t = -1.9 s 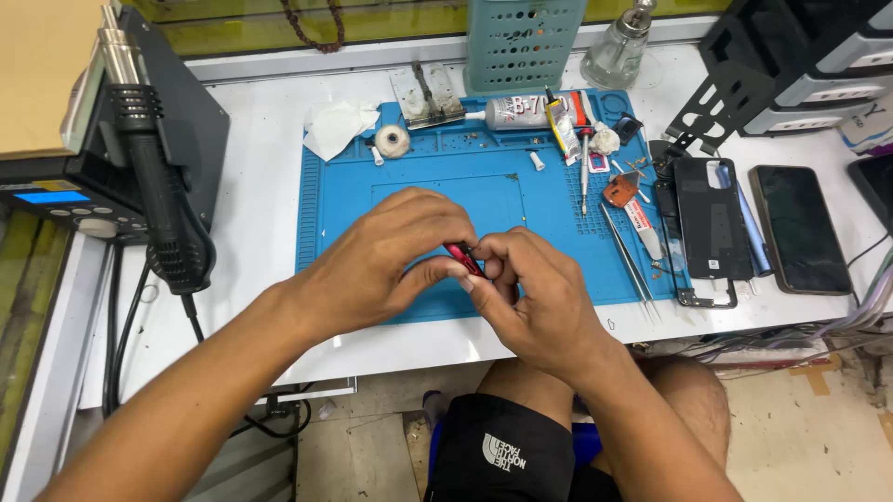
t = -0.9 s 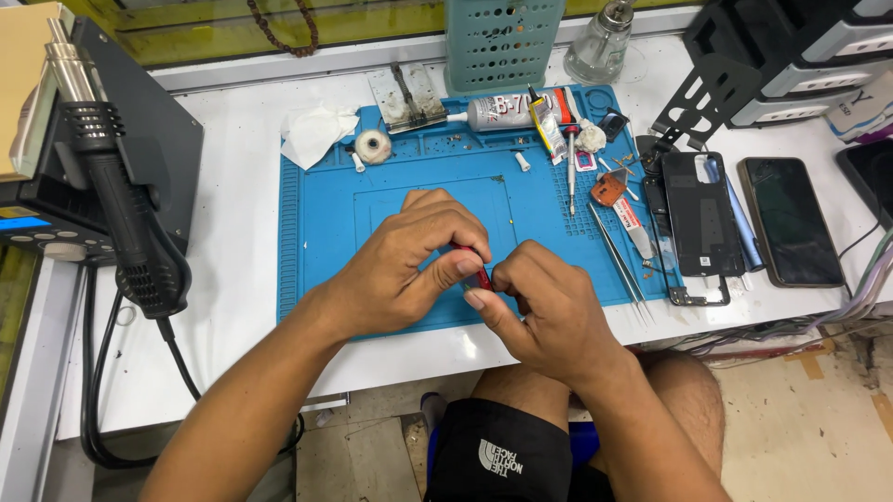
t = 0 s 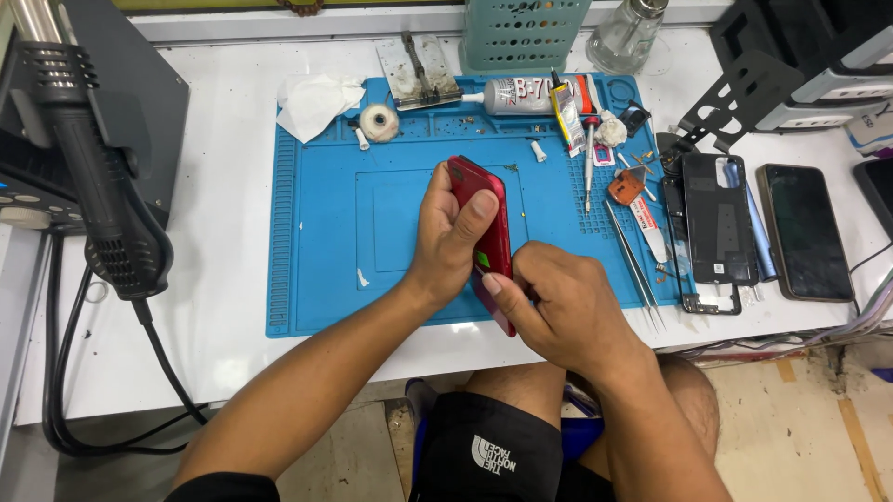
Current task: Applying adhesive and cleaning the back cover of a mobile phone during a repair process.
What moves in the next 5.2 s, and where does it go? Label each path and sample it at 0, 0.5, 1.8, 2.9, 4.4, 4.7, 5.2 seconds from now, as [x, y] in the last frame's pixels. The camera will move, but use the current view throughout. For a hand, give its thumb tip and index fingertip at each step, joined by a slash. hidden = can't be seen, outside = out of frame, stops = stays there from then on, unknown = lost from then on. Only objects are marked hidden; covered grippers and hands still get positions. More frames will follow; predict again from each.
red Oppo phone: [484, 244] [481, 246] [510, 239] [524, 260] [541, 259] [546, 263] [542, 271]
left hand: [490, 195]/[484, 190] [472, 220]/[494, 191] [527, 268]/[491, 218] [513, 254]/[530, 244] [534, 267]/[522, 228] [530, 269]/[528, 244] [532, 280]/[518, 260]
right hand: [489, 274]/[521, 300] [466, 286]/[500, 314] [560, 273]/[537, 212] [550, 281]/[540, 256] [586, 279]/[586, 267] [610, 289]/[611, 279] [606, 298]/[605, 283]

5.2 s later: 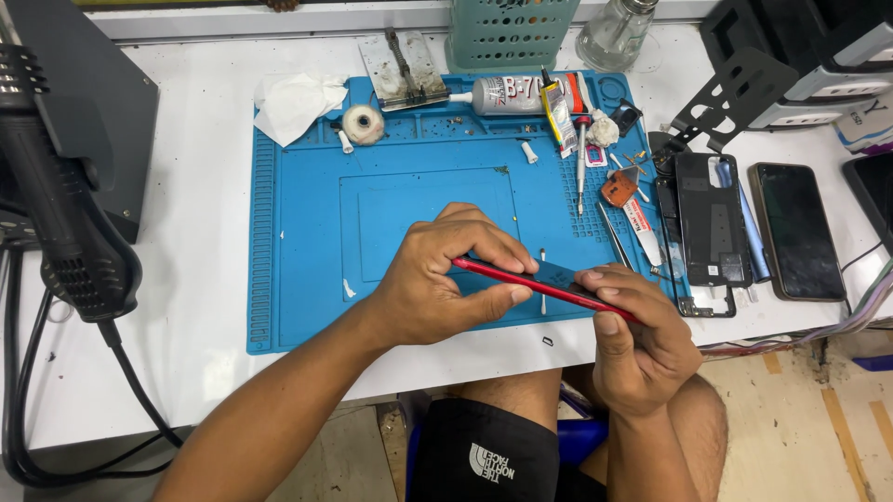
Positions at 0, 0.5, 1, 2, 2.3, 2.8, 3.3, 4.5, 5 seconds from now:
red Oppo phone: [541, 284] [537, 276] [526, 270] [510, 283] [507, 285] stops
left hand: [531, 296]/[517, 275] [515, 269]/[510, 225] [498, 241]/[490, 216] [516, 263]/[492, 243] [518, 256]/[488, 243] [515, 256]/[485, 243] [511, 248]/[492, 244] stops
right hand: [608, 312]/[606, 296] [585, 312]/[593, 291] [572, 327]/[579, 294] [568, 300]/[552, 307] [567, 302]/[549, 294] [560, 309]/[543, 290] [573, 302]/[544, 295] [559, 311]/[548, 294] [558, 307]/[562, 291]

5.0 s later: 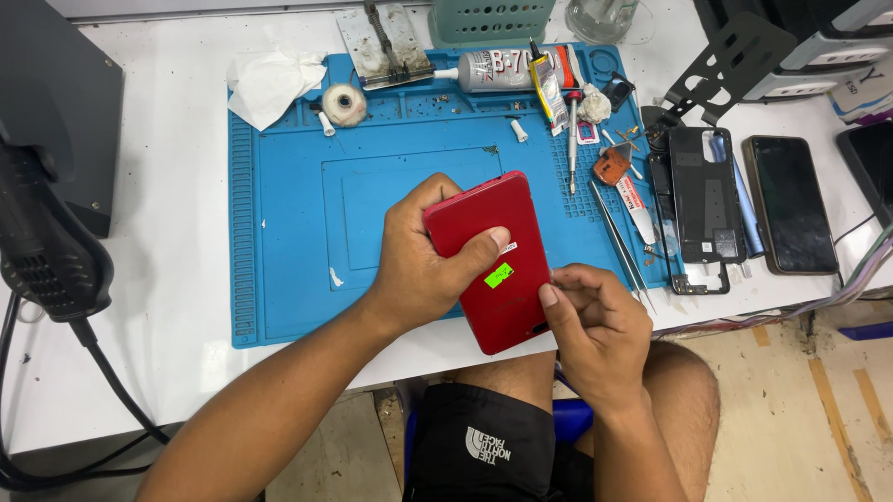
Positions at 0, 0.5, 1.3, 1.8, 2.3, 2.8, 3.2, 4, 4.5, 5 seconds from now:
red Oppo phone: [494, 264] [500, 264] [473, 266] [474, 269] [473, 268] [463, 260] [461, 257] [491, 310] [515, 183] [484, 226]
small black oval ring: hidden [558, 290] [525, 320] [535, 323] [543, 325] stops
left hand: [502, 226]/[477, 225] [515, 224]/[509, 211] [465, 188]/[487, 185] [471, 192]/[491, 186] [469, 191]/[486, 185] [460, 188]/[472, 183] [457, 185]/[471, 184] [510, 263]/[533, 215] [416, 158]/[500, 152] [486, 197]/[499, 184]
right hand: [552, 290]/[556, 273] [563, 297]/[552, 303] [542, 326]/[537, 327] [546, 343]/[533, 326] [554, 385]/[554, 415] [484, 442]/[481, 447] [481, 459]/[500, 477] [632, 276]/[580, 249] [562, 243]/[577, 207] [524, 309]/[525, 259]

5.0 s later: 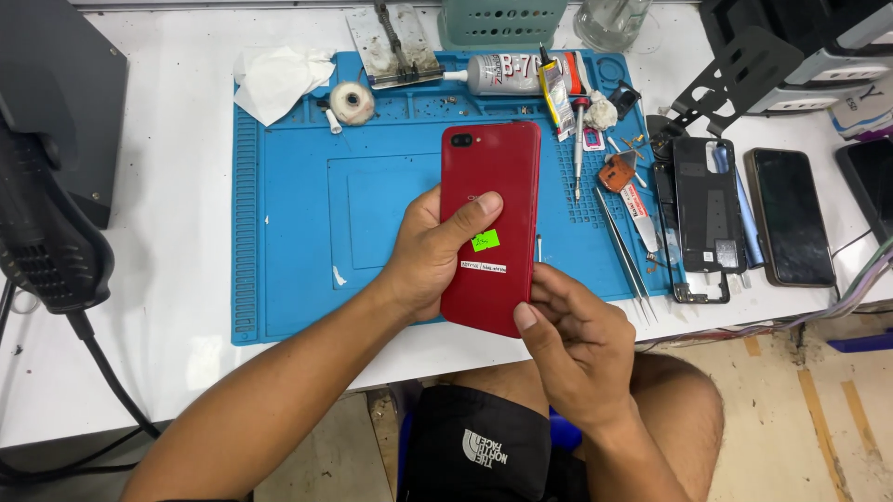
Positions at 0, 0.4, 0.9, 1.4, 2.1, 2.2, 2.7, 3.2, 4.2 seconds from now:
red Oppo phone: [488, 229] [506, 255] [514, 252] [503, 243] [495, 248] [498, 248] [500, 249] [500, 207] [446, 242]
small yellow T-7000 glue tube: [555, 96] [555, 96] [555, 96] [555, 96] [555, 96] [555, 96] [555, 96] [555, 96] [546, 72]
left hand: [492, 200]/[504, 187] [512, 227]/[523, 211] [518, 235]/[524, 207] [497, 224]/[528, 176] [498, 243]/[504, 159] [499, 248]/[504, 160] [500, 246]/[507, 161] [493, 219]/[460, 124] [460, 237]/[452, 222]
right hand: [526, 313]/[528, 263] [552, 292]/[565, 251] [559, 279]/[574, 236] [498, 280]/[540, 211] [509, 278]/[517, 223] [512, 281]/[515, 230] [517, 281]/[518, 230] [525, 256]/[515, 215] [544, 94]/[557, 50]

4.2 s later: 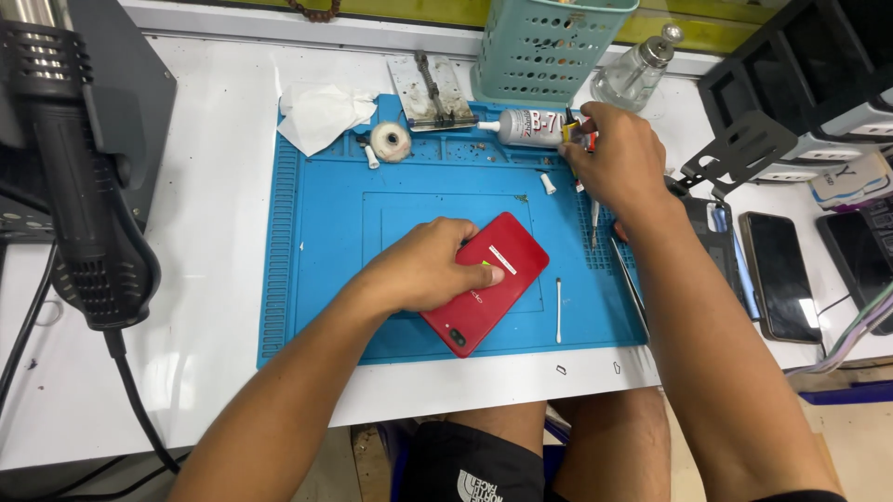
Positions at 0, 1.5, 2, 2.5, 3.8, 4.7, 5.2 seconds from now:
red Oppo phone: [484, 283] [466, 290] stops
small yellow T-7000 glue tube: [571, 131] [534, 246] [520, 243] [523, 248] [517, 247] [522, 258] [534, 281]
left hand: [496, 279]/[484, 263] [491, 210]/[504, 218] [509, 207]/[512, 196] [510, 208]/[513, 199] [521, 215]/[527, 213] [523, 233]/[534, 244] [527, 239]/[537, 210]
right hand: [568, 150]/[582, 113] [503, 240]/[502, 224] [500, 241]/[495, 212] [504, 246]/[494, 225] [504, 247]/[488, 231] [503, 267]/[510, 206] [530, 240]/[531, 243]

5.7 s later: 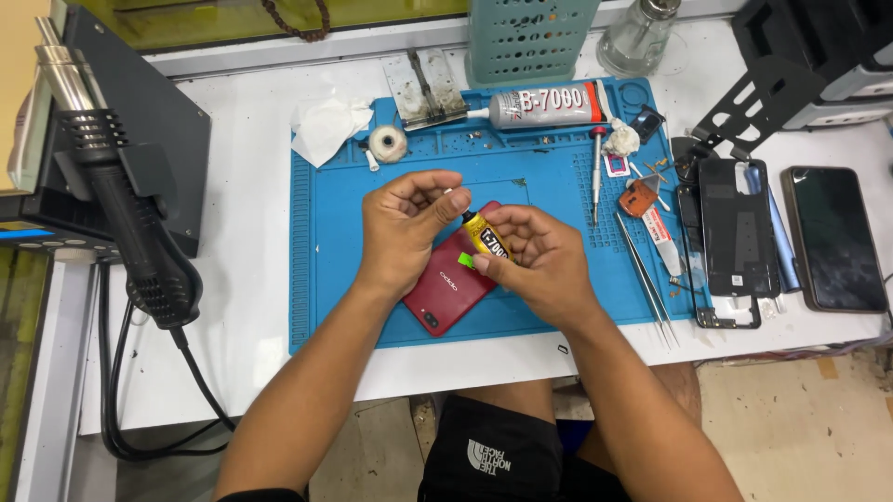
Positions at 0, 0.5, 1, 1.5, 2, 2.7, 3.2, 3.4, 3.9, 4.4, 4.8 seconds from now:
red Oppo phone: [455, 278] [455, 278] [455, 278] [455, 278] [455, 278] [455, 278] [471, 274] [477, 275] [479, 273] [484, 264] [458, 257]
small yellow T-7000 glue tube: [487, 240] [494, 228] [486, 227] [506, 246] [522, 224] [503, 150] [491, 104] stops
white cotton swab: hidden hidden hidden hidden [544, 308] [553, 296] [558, 289] [565, 275] [576, 335] hidden hidden
left hand: [467, 195]/[459, 174] [476, 198]/[491, 177] [465, 198]/[482, 178] [463, 202]/[480, 191] [473, 206]/[489, 192] [484, 91]/[483, 70] [486, 288]/[458, 221] [502, 307]/[464, 231] [499, 297]/[467, 226] [499, 301]/[475, 212] [464, 252]/[475, 206]
right hand: [475, 261]/[487, 218] [507, 237]/[489, 214] [491, 240]/[489, 225] [513, 227]/[495, 245] [557, 201]/[509, 199] [529, 212]/[531, 203] [557, 287]/[574, 287] [572, 294]/[575, 295] [588, 355]/[589, 363] outside [883, 427]/outside

